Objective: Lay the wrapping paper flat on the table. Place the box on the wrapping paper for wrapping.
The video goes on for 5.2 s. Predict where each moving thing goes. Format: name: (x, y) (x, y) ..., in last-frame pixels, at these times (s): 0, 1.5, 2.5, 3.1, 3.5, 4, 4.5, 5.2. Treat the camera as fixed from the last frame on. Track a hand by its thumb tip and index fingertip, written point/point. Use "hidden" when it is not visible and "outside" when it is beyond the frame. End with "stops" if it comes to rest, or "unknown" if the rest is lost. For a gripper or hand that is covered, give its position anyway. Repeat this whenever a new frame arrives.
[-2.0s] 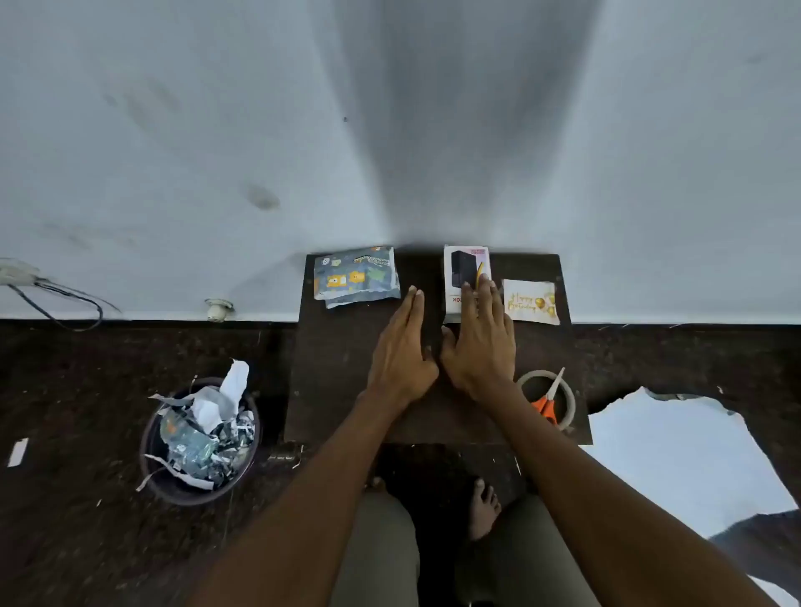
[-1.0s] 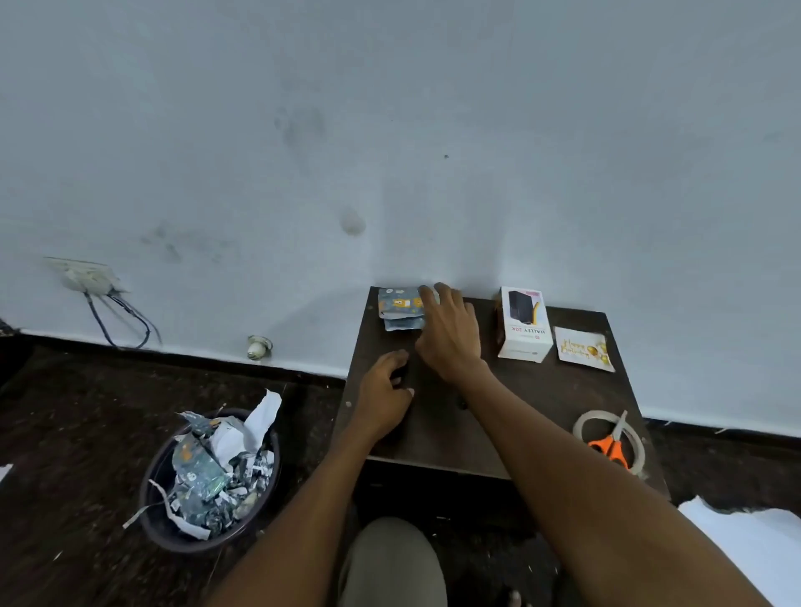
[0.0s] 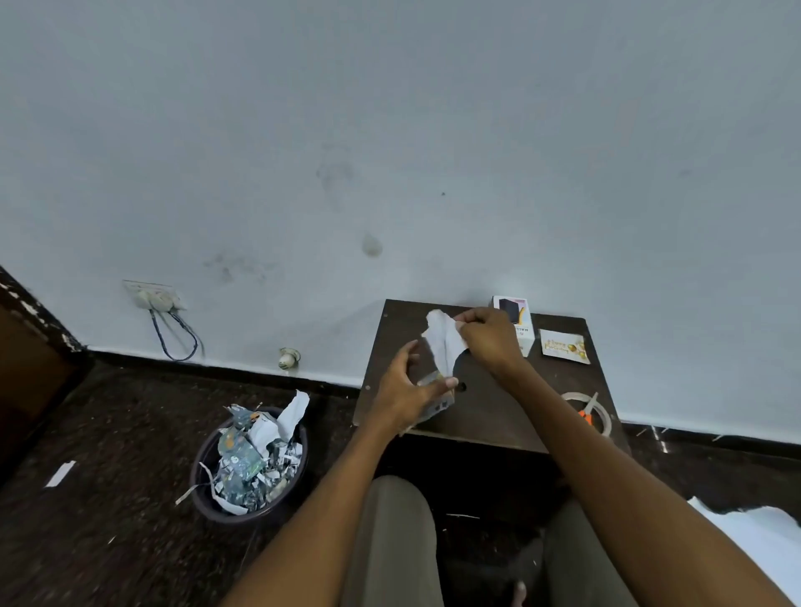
blue patterned wrapping paper with white back: (441, 357) (450, 405) (439, 380) (442, 384) (445, 377) (437, 345) (460, 388) (460, 388)
white product box: (514, 319) (514, 319) (514, 319) (511, 315) (492, 289) (483, 331) (468, 355) (459, 354)
left hand: (456, 379)/(419, 344) (376, 373)/(384, 386) (440, 390)/(446, 364) (455, 406)/(449, 371) (462, 403)/(454, 367) (466, 376)/(466, 346) (442, 344)/(452, 337) (443, 346)/(443, 335)
right hand: (461, 323)/(453, 327) (498, 369)/(507, 344) (449, 393)/(457, 363) (482, 336)/(516, 308) (475, 313)/(502, 280) (466, 347)/(495, 322) (439, 379)/(478, 342) (475, 341)/(480, 343)

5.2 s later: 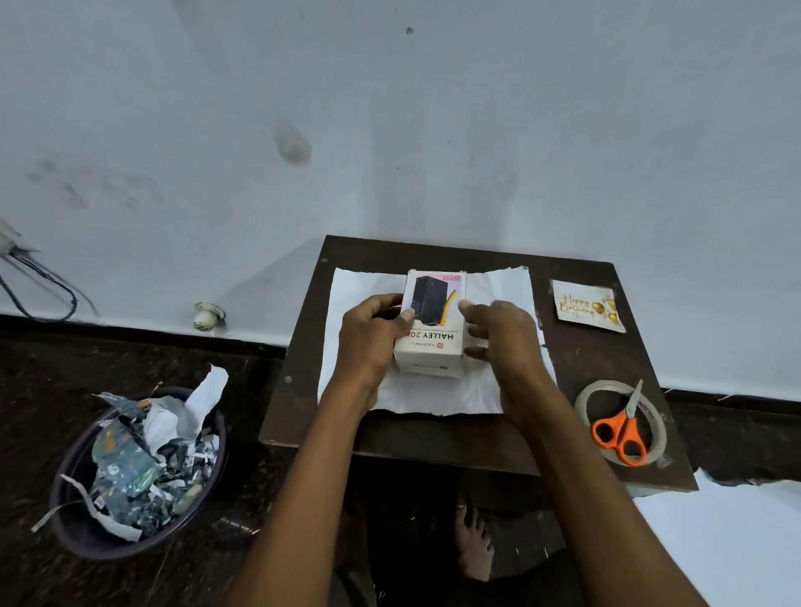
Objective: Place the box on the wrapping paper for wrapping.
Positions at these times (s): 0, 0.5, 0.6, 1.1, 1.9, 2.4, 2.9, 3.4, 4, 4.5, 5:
blue patterned wrapping paper with white back: (432, 386) (432, 386) (432, 386) (432, 386) (432, 386) (432, 386) (432, 386) (432, 386) (432, 386) (393, 339) (392, 342)
white product box: (432, 322) (430, 312) (434, 311) (443, 318) (448, 364) (448, 317) (437, 322) stops
left hand: (406, 312)/(408, 293) (400, 306)/(410, 288) (391, 296)/(415, 294) (409, 310)/(421, 307) (414, 299)/(415, 317) (402, 304)/(417, 314) (412, 308)/(417, 300) (413, 305)/(413, 295) (420, 309)/(413, 295) (356, 318)/(334, 304) (362, 310)/(363, 322)
right hand: (459, 305)/(466, 307) (445, 301)/(444, 284) (432, 313)/(444, 279) (399, 363)/(451, 293) (443, 408)/(440, 310) (430, 339)/(488, 296) (407, 338)/(460, 284) (412, 340)/(465, 280) (417, 344)/(472, 272) (414, 359)/(455, 283) (413, 363)/(453, 284)

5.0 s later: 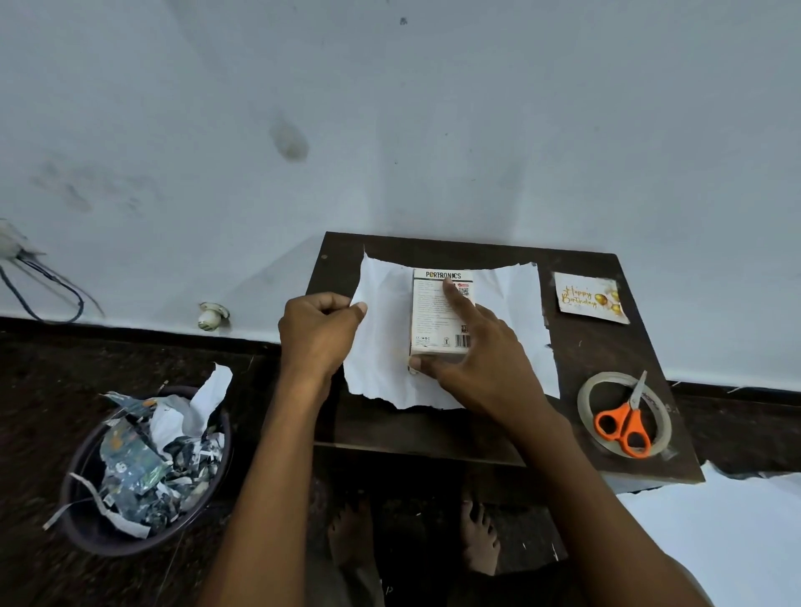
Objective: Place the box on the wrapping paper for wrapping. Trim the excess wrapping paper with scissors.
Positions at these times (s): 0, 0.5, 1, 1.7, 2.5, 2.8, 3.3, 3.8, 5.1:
blue patterned wrapping paper with white back: (390, 335) (512, 305) (523, 300) (517, 328) (504, 319) (473, 324) (470, 332) (483, 339) (508, 369)
white product box: (439, 318) (444, 317) (457, 316) (463, 321) (463, 321) hidden hidden hidden hidden
left hand: (362, 305)/(362, 316) (420, 292)/(425, 295) (425, 305)/(442, 289) (433, 320)/(449, 286) (438, 320)/(449, 282) (435, 313)/(443, 286) (433, 319)/(448, 285) (441, 319)/(440, 285) (458, 331)/(448, 288)
right hand: (413, 357)/(453, 277) (427, 353)/(450, 278) (435, 355)/(448, 283) (478, 352)/(493, 298) (484, 322)/(480, 296) (461, 314)/(452, 303) (459, 331)/(445, 304) (603, 381)/(602, 389) (624, 426)/(647, 425)

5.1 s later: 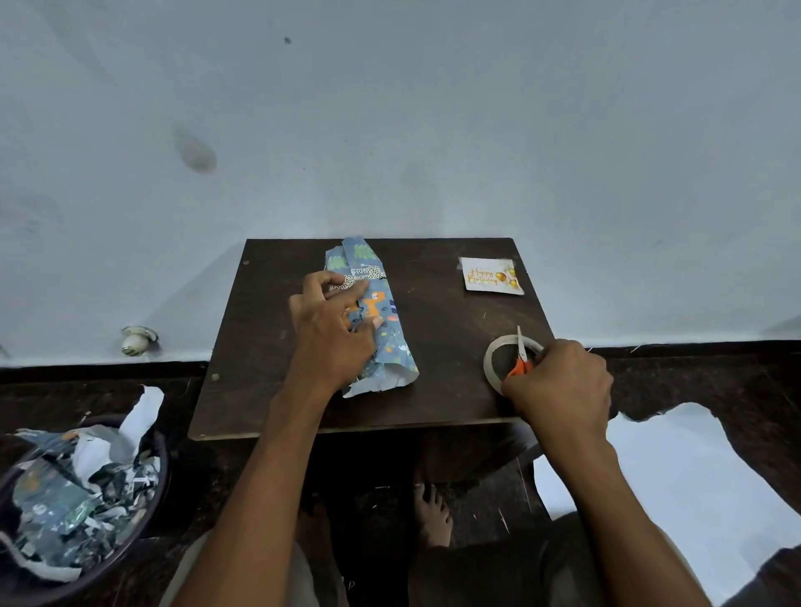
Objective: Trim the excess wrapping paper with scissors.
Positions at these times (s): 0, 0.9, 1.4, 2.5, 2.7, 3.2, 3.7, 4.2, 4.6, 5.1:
orange-handled scissors: (521, 359) (406, 410) (400, 407) (387, 391) (387, 389) (386, 389) (384, 386) (384, 385) (382, 380) (383, 376)
left hand: (373, 314)/(360, 277) (368, 327)/(366, 285) (367, 326)/(365, 285) (366, 323)/(350, 305) (361, 314)/(349, 333) (376, 338)/(365, 352) (371, 335)/(369, 350) (372, 340)/(371, 350) stops
right hand: (516, 375)/(535, 372) (406, 426)/(388, 428) (394, 425)/(384, 422) (381, 410)/(366, 405) (381, 409)/(366, 405) (380, 408)/(366, 403) (382, 406)/(364, 400) (374, 403)/(364, 402) (374, 392)/(364, 397) (372, 381)/(365, 390)

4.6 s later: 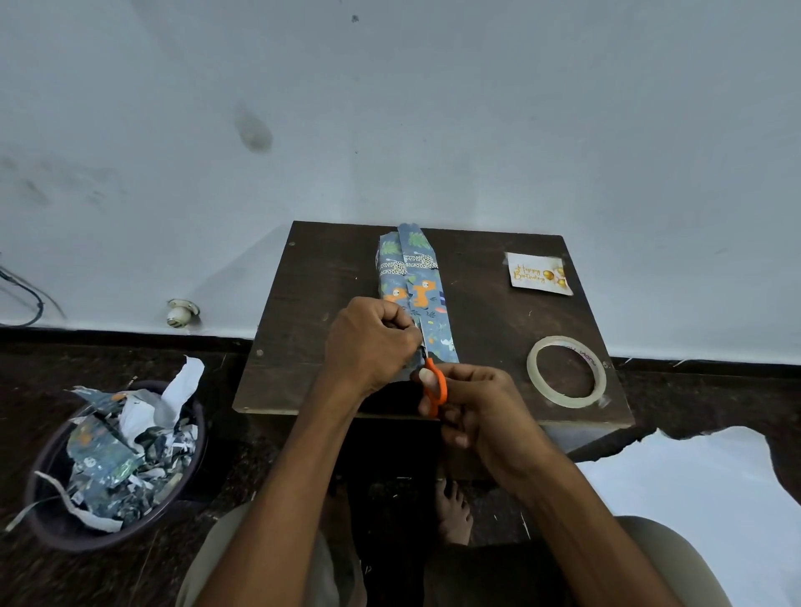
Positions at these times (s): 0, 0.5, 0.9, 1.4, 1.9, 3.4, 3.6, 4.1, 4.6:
blue patterned wrapping paper with white back: (417, 300) (420, 299) (421, 298) (422, 294) (421, 296) (476, 304) (376, 318) stops
orange-handled scissors: (431, 369) (431, 365) (429, 363) (435, 361) (436, 357) (441, 344) (463, 336) (465, 340) (454, 338)
thin blue strip of wrapping paper: hidden hidden hidden hidden hidden hidden (379, 319) (315, 351) (290, 359)
left hand: (417, 327)/(416, 339) (415, 332)/(418, 343) (415, 333)/(421, 344) (431, 300)/(417, 325) (416, 303)/(408, 328) (403, 307)/(402, 332) (372, 305)/(370, 327) (309, 332)/(307, 354) (298, 345)/(281, 352)
right hand: (422, 380)/(408, 385) (420, 369)/(408, 378) (416, 374)/(412, 382) (423, 377)/(420, 381) (430, 374)/(416, 380) (435, 360)/(424, 366) (462, 349)/(449, 351) (457, 350)/(456, 350) (447, 349)/(448, 346)

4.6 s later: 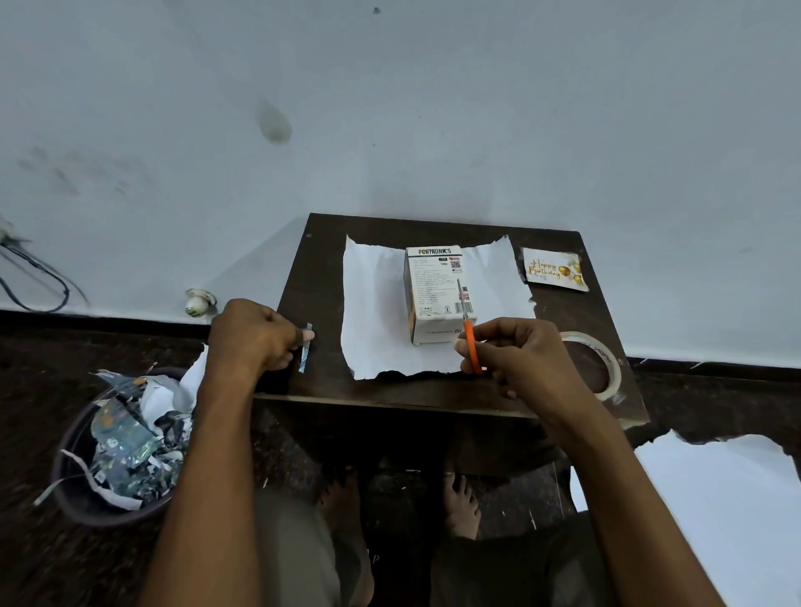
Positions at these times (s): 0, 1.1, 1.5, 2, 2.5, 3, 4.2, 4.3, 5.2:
orange-handled scissors: (468, 330) (540, 297) (560, 318) (544, 343) (541, 338) (536, 338) (533, 333) (532, 330) (526, 315)
left hand: (313, 335)/(296, 341) (441, 287)/(442, 261) (530, 360)/(518, 319) (529, 347)/(519, 345) (526, 352)/(523, 336) (522, 345)/(523, 347) (524, 339)/(532, 337) (523, 339)/(534, 338) (512, 341)/(526, 339)
right hand: (461, 340)/(462, 339) (533, 307)/(539, 317) (554, 324)/(553, 333) (546, 340)/(538, 347) (539, 335)/(532, 338) (540, 339)/(533, 343) (530, 333)/(523, 338) (531, 331)/(524, 335) (525, 319)/(520, 325)

